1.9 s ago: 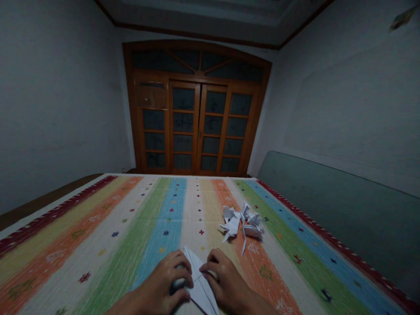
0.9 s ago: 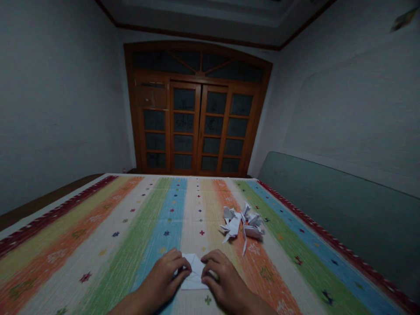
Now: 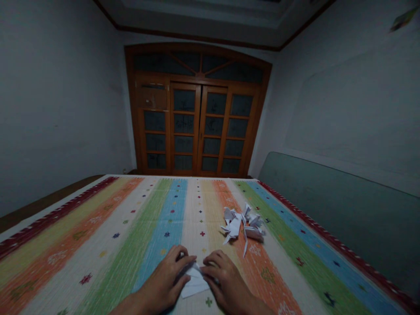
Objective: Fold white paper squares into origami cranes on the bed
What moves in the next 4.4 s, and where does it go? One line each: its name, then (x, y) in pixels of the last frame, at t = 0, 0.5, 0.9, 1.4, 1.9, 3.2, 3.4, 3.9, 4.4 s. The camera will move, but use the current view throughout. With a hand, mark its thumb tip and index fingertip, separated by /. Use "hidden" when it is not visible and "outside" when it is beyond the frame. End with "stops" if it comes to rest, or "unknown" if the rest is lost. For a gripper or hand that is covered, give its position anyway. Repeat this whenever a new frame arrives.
white folded paper crane: (195, 280) (196, 278) (195, 278) (196, 278) (195, 278) (193, 271) (194, 271) (192, 277) (192, 279)
left hand: (184, 277)/(198, 261) (186, 276)/(195, 276) (188, 281)/(195, 280) (188, 280)/(196, 278) (185, 278)/(195, 278) (175, 271)/(191, 264) (180, 271)/(190, 264) (181, 275)/(184, 269) (181, 281)/(187, 270)
right hand: (206, 277)/(197, 274) (207, 281)/(201, 284) (209, 291)/(204, 290) (209, 287)/(206, 292) (210, 279)/(205, 284) (205, 286)/(200, 271) (209, 273)/(204, 274) (207, 280)/(204, 277) (209, 279)/(205, 274)

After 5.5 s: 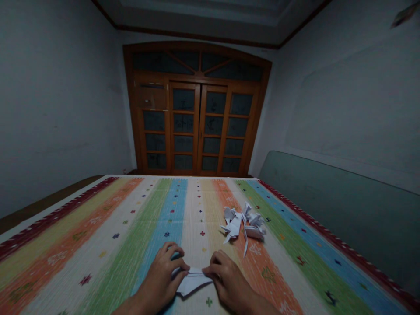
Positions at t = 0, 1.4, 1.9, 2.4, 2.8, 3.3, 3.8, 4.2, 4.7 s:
left hand: (184, 271)/(189, 273) (184, 278)/(190, 279) (184, 278)/(192, 281) (185, 281)/(193, 281) (187, 277)/(195, 279) (182, 267)/(193, 266) (177, 284)/(194, 270) (179, 282)/(190, 281) (183, 279)/(192, 279)
right hand: (211, 274)/(201, 277) (207, 284)/(204, 286) (208, 287)/(204, 287) (208, 271)/(203, 276) (202, 287)/(194, 287) (200, 291)/(194, 268) (199, 298)/(194, 271) (201, 288)/(194, 280) (203, 286)/(195, 281)

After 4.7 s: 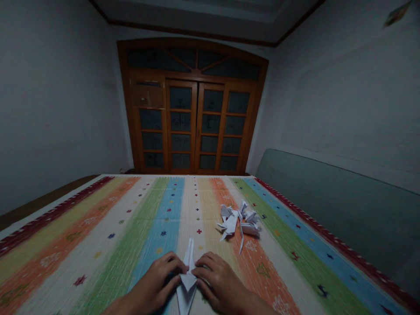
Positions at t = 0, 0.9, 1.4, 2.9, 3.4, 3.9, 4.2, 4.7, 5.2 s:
left hand: (179, 277)/(188, 277) (182, 276)/(186, 259) (185, 273)/(185, 262) (196, 267)/(185, 273) (197, 267)/(192, 282) (193, 265)/(186, 257) (195, 265)/(188, 272) (194, 265)/(192, 268) (195, 268)/(191, 268)
right hand: (199, 283)/(191, 278) (197, 280)/(196, 263) (199, 281)/(196, 260) (190, 270)/(199, 273) (193, 266)/(198, 281) (192, 267)/(199, 276) (193, 269)/(199, 276) (192, 270)/(200, 277) (191, 276)/(197, 281)

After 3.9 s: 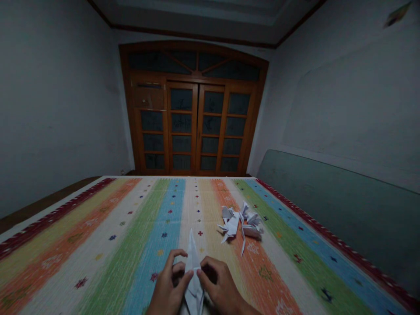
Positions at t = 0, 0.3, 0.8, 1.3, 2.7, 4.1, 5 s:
white folded paper crane: (194, 277) (194, 277) (194, 277) (192, 280) (196, 276) (193, 265) (194, 274)
left hand: (194, 268)/(188, 260) (196, 268)/(189, 275) (195, 268)/(193, 271) (197, 271)/(192, 271) (191, 270)/(194, 275) (187, 285)/(197, 279) (192, 286)/(197, 292)
right hand: (193, 270)/(201, 279) (194, 272)/(201, 279) (194, 273)/(201, 281) (192, 279)/(199, 284) (196, 274)/(196, 277) (205, 273)/(202, 281) (199, 293)/(197, 283)

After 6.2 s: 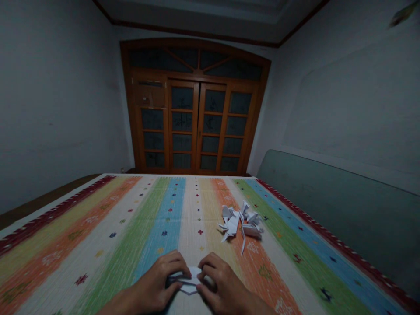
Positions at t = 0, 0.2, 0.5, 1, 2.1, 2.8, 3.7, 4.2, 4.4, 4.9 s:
left hand: (182, 283)/(191, 283) (182, 277)/(190, 282) (185, 272)/(193, 271) (190, 272)/(194, 277) (185, 276)/(187, 279) (185, 278)/(192, 278) (187, 276)/(195, 275) (188, 276)/(196, 263) (187, 290)/(196, 262) (189, 287)/(200, 266)
right hand: (201, 289)/(198, 284) (201, 290)/(197, 284) (199, 290)/(196, 288) (199, 289)/(194, 287) (198, 288)/(193, 285) (196, 294)/(194, 287) (195, 296)/(192, 285) (198, 289)/(194, 284) stops

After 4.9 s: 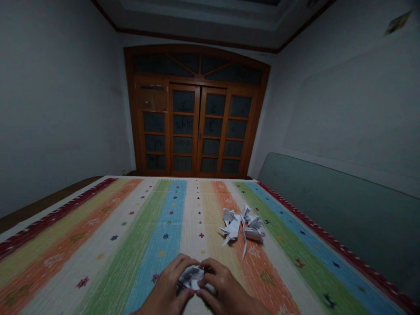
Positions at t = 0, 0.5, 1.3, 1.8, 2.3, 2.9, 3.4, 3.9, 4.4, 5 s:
white folded paper crane: (192, 277) (196, 263) (196, 267) (198, 269) (197, 270) (196, 272) (198, 263) (196, 266) (195, 267) (199, 278)
left hand: (190, 292)/(201, 270) (189, 277)/(189, 251) (186, 273)/(189, 278) (192, 273)/(192, 283) (192, 278)/(194, 281) (193, 279)/(194, 282) (193, 274)/(190, 257) (194, 279)/(188, 268) (193, 278)/(191, 258) (189, 290)/(194, 266)
right hand: (200, 296)/(197, 290) (200, 282)/(204, 279) (199, 288)/(198, 277) (197, 290)/(200, 275) (197, 290)/(199, 283) (195, 291)/(198, 288) (200, 272)/(204, 276) (199, 277)/(198, 281) (201, 274)/(198, 272) (212, 280)/(207, 269)

